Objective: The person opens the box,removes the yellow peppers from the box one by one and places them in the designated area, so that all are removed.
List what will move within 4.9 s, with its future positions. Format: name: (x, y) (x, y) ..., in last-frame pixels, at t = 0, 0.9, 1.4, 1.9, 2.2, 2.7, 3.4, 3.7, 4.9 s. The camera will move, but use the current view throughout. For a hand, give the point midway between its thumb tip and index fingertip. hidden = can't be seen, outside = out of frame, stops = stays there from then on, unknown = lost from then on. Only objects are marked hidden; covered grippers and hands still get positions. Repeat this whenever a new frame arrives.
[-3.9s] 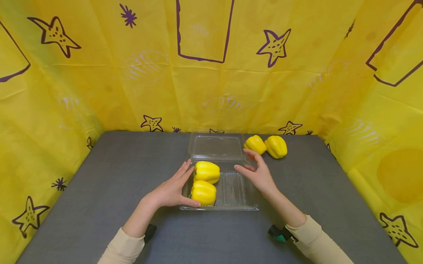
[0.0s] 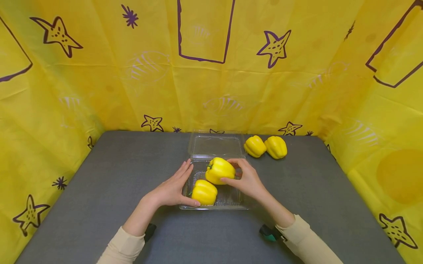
yellow bell pepper: (221, 171) (235, 167) (247, 161) (261, 156) (270, 156) (282, 153) (296, 151) stops
right hand: (222, 172) (239, 167) (253, 162) (268, 158) (276, 158) (289, 155) (302, 153) stops

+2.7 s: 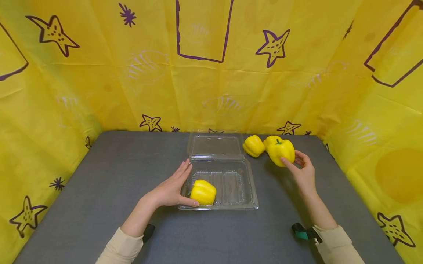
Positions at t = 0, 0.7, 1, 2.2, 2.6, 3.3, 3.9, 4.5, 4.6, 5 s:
yellow bell pepper: (281, 153) (295, 151) (298, 149) (296, 152) stops
right hand: (288, 154) (301, 152) (304, 151) (303, 151) (301, 151) (301, 151) (299, 150) (272, 150) (268, 151) (251, 158)

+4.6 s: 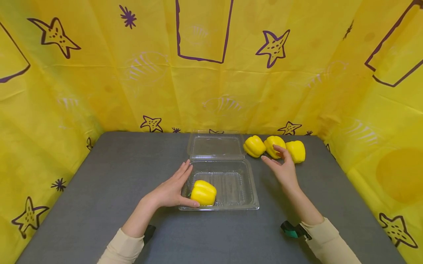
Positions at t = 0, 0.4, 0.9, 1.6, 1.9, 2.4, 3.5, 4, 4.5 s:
yellow bell pepper: (204, 193) (204, 193) (204, 193) (204, 193) (204, 193) (204, 193) (205, 192) (206, 190) (214, 180)
right hand: (268, 151) (252, 158) (234, 169) (212, 186) (209, 188) (205, 190) (201, 195) (203, 192) (212, 182)

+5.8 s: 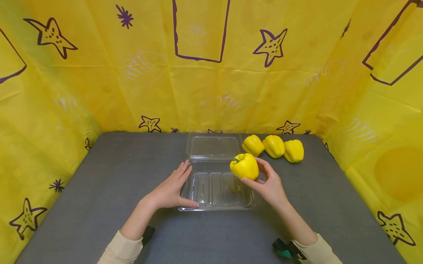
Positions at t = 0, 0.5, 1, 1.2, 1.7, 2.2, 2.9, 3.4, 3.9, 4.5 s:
yellow bell pepper: (245, 167) (259, 164) (273, 162) (280, 161) (293, 160) (307, 159) (317, 157) (316, 158) stops
right hand: (246, 169) (262, 165) (277, 163) (284, 162) (297, 160) (310, 159) (321, 158) stops

